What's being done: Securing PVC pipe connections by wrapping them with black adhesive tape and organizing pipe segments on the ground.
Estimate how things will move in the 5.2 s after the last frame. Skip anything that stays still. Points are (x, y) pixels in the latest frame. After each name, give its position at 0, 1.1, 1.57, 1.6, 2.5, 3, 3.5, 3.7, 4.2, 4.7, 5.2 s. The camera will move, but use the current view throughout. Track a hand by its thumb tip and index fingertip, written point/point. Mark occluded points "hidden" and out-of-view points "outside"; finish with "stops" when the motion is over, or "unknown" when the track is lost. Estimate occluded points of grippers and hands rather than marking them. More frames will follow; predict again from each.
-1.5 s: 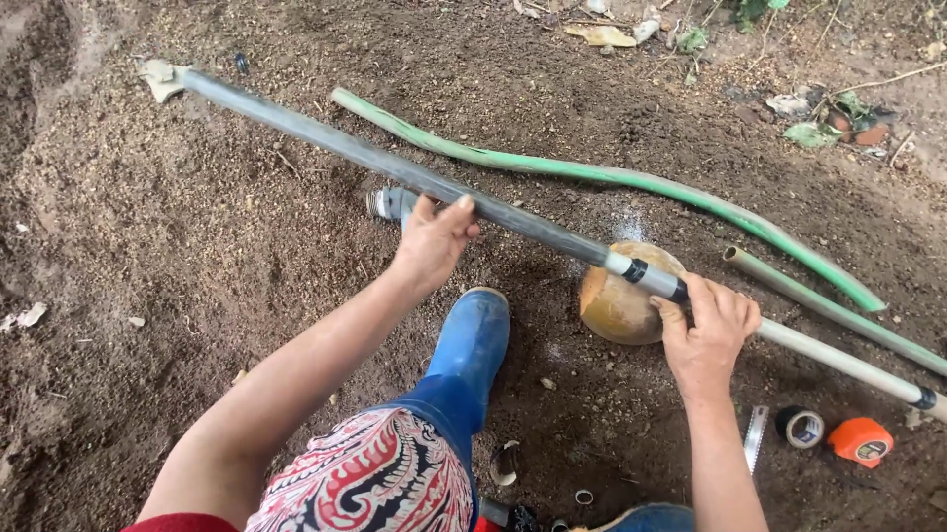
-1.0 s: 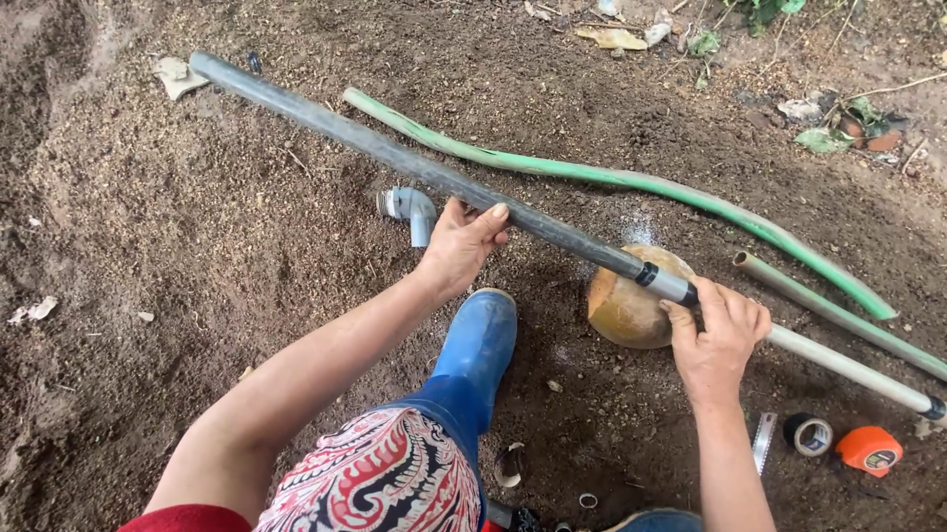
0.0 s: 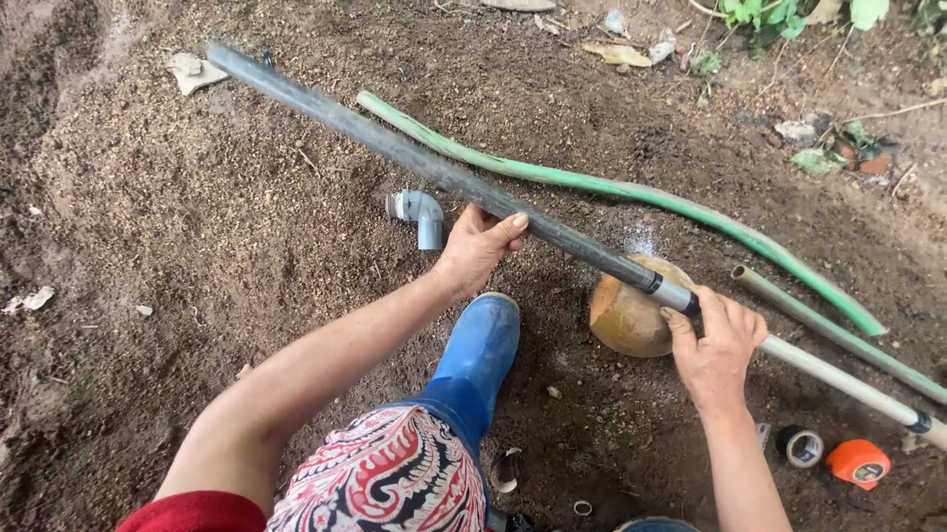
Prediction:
gray PVC pipe: (432, 167) (435, 176) (399, 146) (387, 139) (265, 112) (454, 182) stops
long pale pipe with black-taped joints: (777, 347) (791, 345) (780, 345) (781, 345) (671, 298) (665, 295) (788, 345) (774, 349) (818, 370) outside outside
left hand: (525, 219)/(508, 205) (523, 220)/(517, 202) (483, 185)/(478, 185) (466, 175)/(462, 178) (303, 119)/(314, 126) (343, 148)/(342, 127) (431, 219)/(438, 188) (406, 220)/(417, 200) (440, 252)/(450, 232) (541, 276)/(549, 258) (607, 306)/(619, 288)
right hand: (656, 308)/(688, 284) (658, 305)/(698, 279) (654, 305)/(690, 283) (655, 305)/(690, 283) (660, 309)/(686, 287) (654, 309)/(681, 285) (663, 304)/(690, 285) (669, 304)/(697, 279) (702, 326)/(730, 304) (806, 357)/(845, 329) (798, 375)/(863, 344)

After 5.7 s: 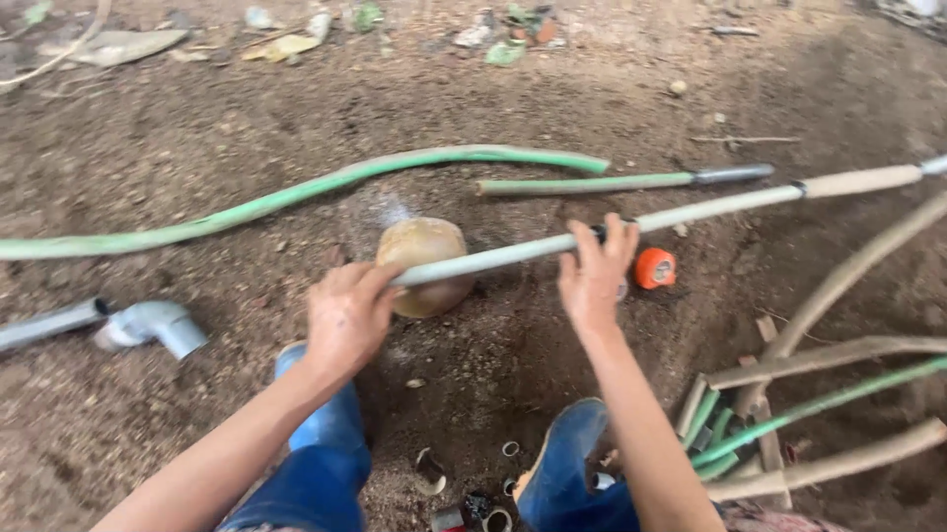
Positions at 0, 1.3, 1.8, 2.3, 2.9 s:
long pale pipe with black-taped joints: (681, 214) (649, 219) (649, 219) (660, 215) (661, 214)
left hand: (399, 287)/(403, 269) (395, 274)/(392, 251) stops
right hand: (566, 250)/(571, 220) (416, 279)/(412, 253) (404, 277)/(406, 251) stops

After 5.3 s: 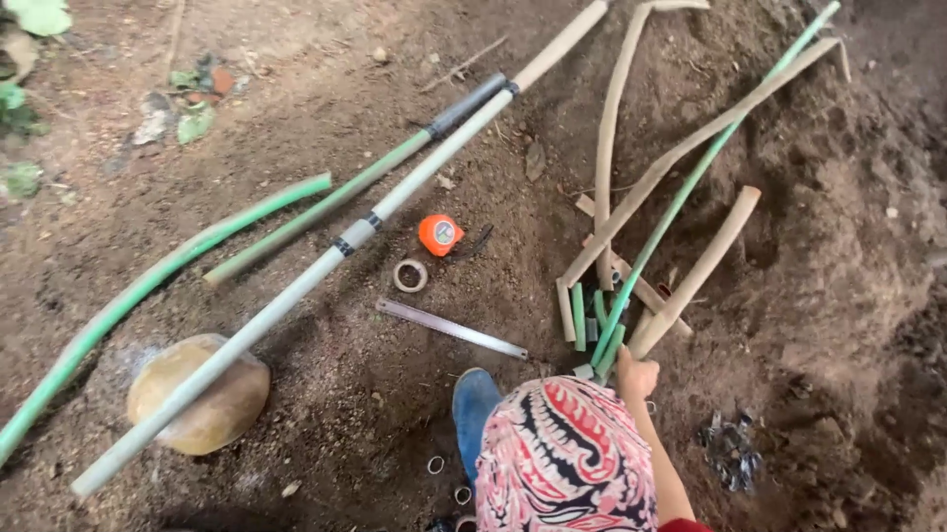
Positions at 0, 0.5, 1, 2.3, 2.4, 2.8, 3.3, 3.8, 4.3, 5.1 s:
short tan hose piece: (698, 275) (722, 244) hidden outside outside outside outside outside outside (4, 493)
right hand: (620, 345)/(644, 361) (669, 295)/(652, 314) (426, 161)/(421, 90) (26, 401)/(63, 389) (37, 404)/(70, 388) (200, 305)/(155, 294) (139, 353)/(113, 353) (121, 351)/(125, 356) (150, 322)/(110, 334) (226, 274)/(204, 267)

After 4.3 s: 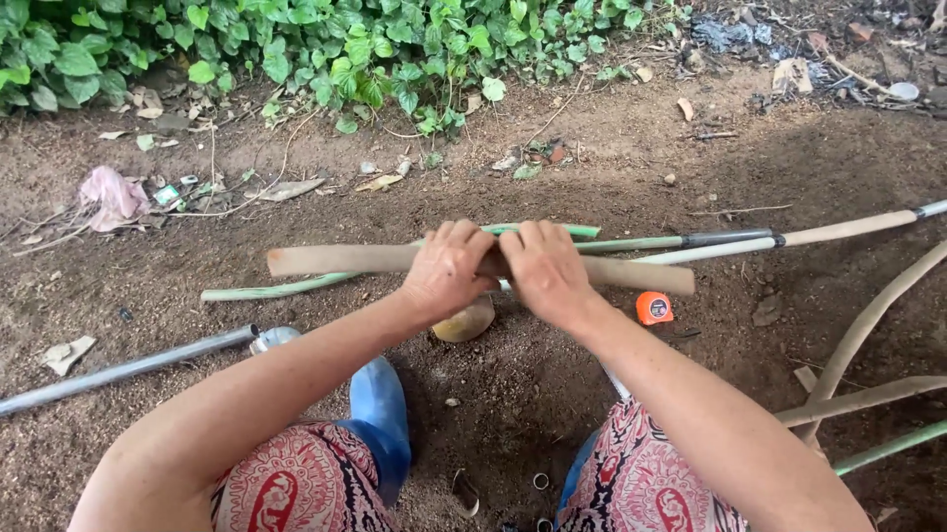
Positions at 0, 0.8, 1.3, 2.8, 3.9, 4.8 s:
short tan hose piece: (482, 262) (517, 255) (550, 274) (585, 288) (615, 301) (614, 304)
left hand: (491, 286)/(487, 246) (485, 276)/(488, 240) (503, 291)/(497, 256) (503, 286)/(501, 261) (499, 291)/(497, 260) (508, 297)/(501, 263)
right hand: (525, 250)/(511, 245) (551, 253)/(546, 244) (524, 252)/(519, 252) (520, 270)/(516, 260) (522, 282)/(516, 265) (532, 277)/(515, 257)

